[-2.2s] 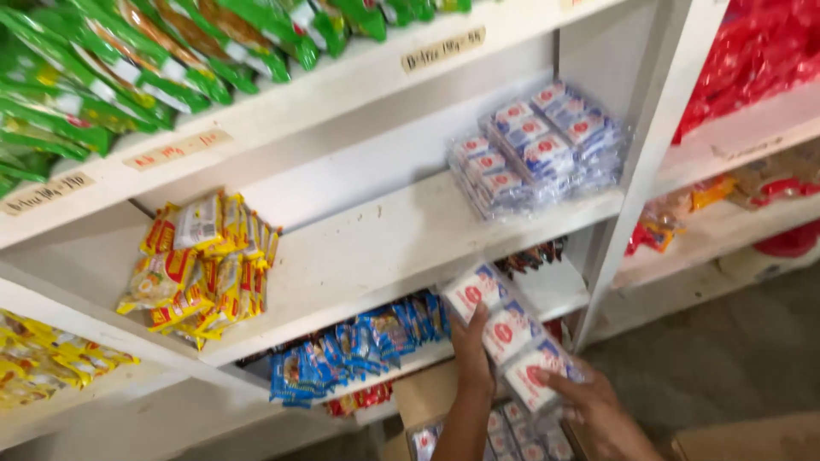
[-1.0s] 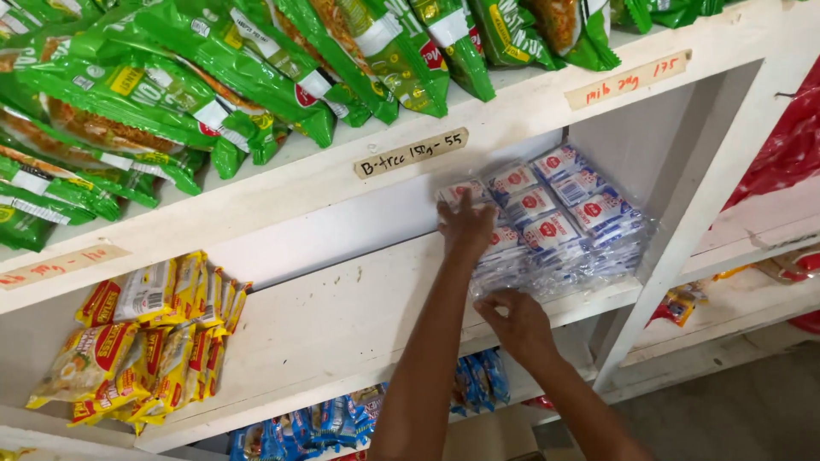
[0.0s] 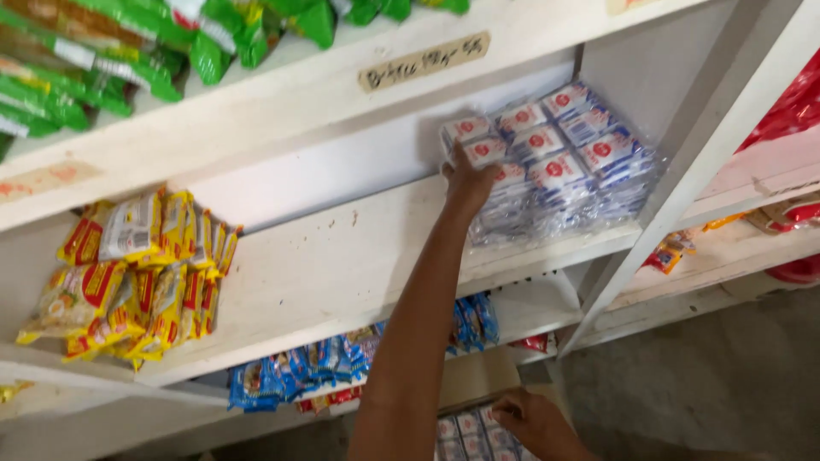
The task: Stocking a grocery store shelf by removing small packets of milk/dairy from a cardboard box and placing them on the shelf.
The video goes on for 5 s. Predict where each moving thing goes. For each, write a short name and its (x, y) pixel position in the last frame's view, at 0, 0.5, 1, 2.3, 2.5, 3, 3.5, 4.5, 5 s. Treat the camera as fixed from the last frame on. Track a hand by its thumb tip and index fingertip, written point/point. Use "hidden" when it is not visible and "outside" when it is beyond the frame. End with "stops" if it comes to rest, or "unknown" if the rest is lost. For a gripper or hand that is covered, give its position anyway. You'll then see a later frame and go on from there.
white and blue milk sachet bundle: hidden hidden (415, 447) (404, 453) (403, 452) outside outside (471, 400) (575, 136)
left hand: (500, 164)/(451, 139) (436, 354)/(414, 329) outside outside outside outside outside (443, 333)/(435, 312) (537, 108)/(519, 127)
right hand: (497, 412)/(502, 407) outside outside outside outside/(445, 460) outside outside (526, 426)/(528, 391) (635, 192)/(634, 197)

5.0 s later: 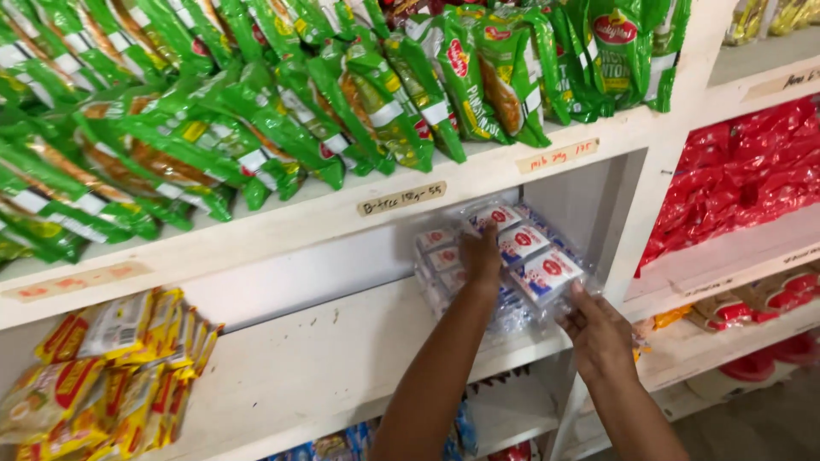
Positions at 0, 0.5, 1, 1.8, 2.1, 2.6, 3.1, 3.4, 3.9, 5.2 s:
white and blue milk sachet bundle: (521, 243) (538, 218) (539, 218) (534, 231) (534, 231) (534, 231) (534, 230) (537, 228) (539, 226) hidden
left hand: (492, 221)/(480, 236) (519, 209)/(497, 210) (538, 218)/(504, 205) (478, 376)/(472, 351) outside outside (529, 398)/(522, 381) (538, 283)/(541, 261) (552, 270)/(554, 268) (509, 333)/(505, 325)
right hand: (575, 289)/(576, 293) (575, 281)/(585, 269) (539, 365)/(538, 347) outside outside (539, 442)/(536, 443) (581, 254)/(569, 243) (579, 241)/(572, 237) (578, 243)/(571, 241) (579, 374)/(570, 354)

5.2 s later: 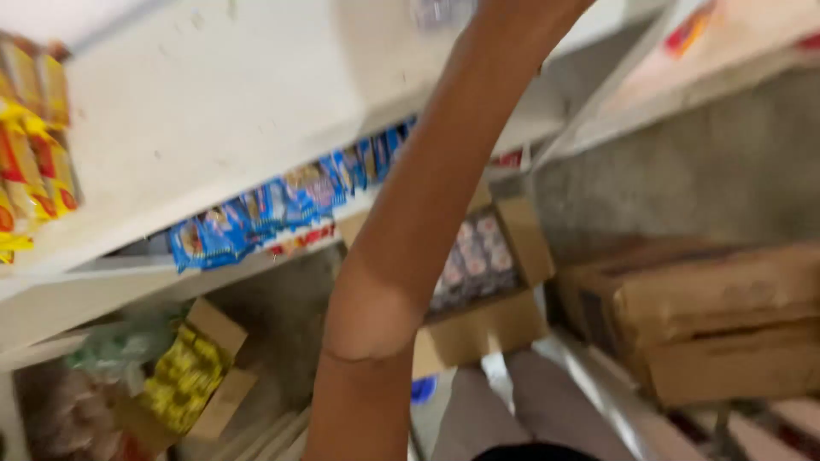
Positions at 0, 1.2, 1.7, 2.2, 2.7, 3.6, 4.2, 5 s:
white and blue milk sachet bundle: (384, 286) (384, 286) (379, 280) (380, 292) (399, 346) (464, 197) outside outside
left hand: outside (424, 363)/(428, 364) (457, 395)/(461, 392) (426, 395)/(435, 389) (376, 344)/(395, 328) (411, 196)/(399, 154) outside outside
right hand: (644, 72)/(642, 35) (453, 329)/(453, 321) (382, 295)/(397, 288) (382, 310)/(397, 303) (406, 376)/(422, 348) (542, 256)/(533, 233) outside outside

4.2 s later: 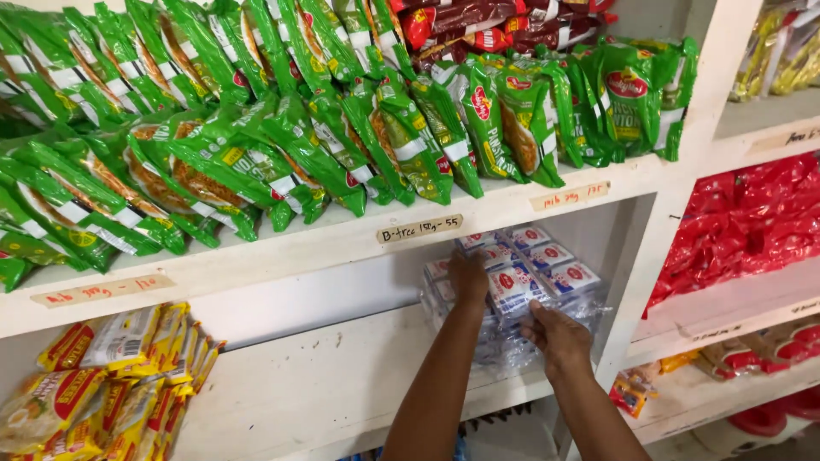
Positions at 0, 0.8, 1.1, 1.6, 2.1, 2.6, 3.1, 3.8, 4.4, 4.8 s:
left hand: (481, 255)/(477, 259) (515, 272)/(495, 255) (531, 277)/(511, 258) (529, 284)/(505, 259) outside outside outside outside outside outside
right hand: (536, 305)/(534, 310) (538, 308)/(535, 304) (550, 317)/(546, 309) (563, 383)/(558, 369) outside outside outside outside outside outside

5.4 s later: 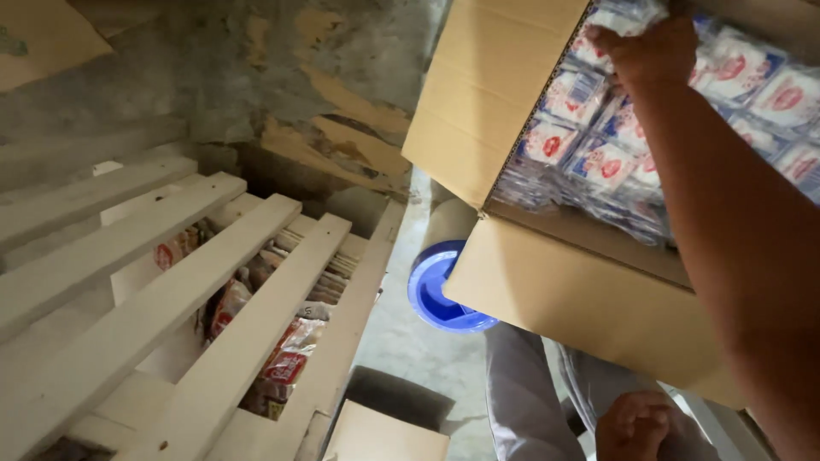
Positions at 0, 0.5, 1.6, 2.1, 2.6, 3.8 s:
white and blue milk sachet bundle: (574, 93) (555, 100) hidden hidden hidden hidden
right hand: (585, 34)/(636, 20) (571, 42)/outside unknown

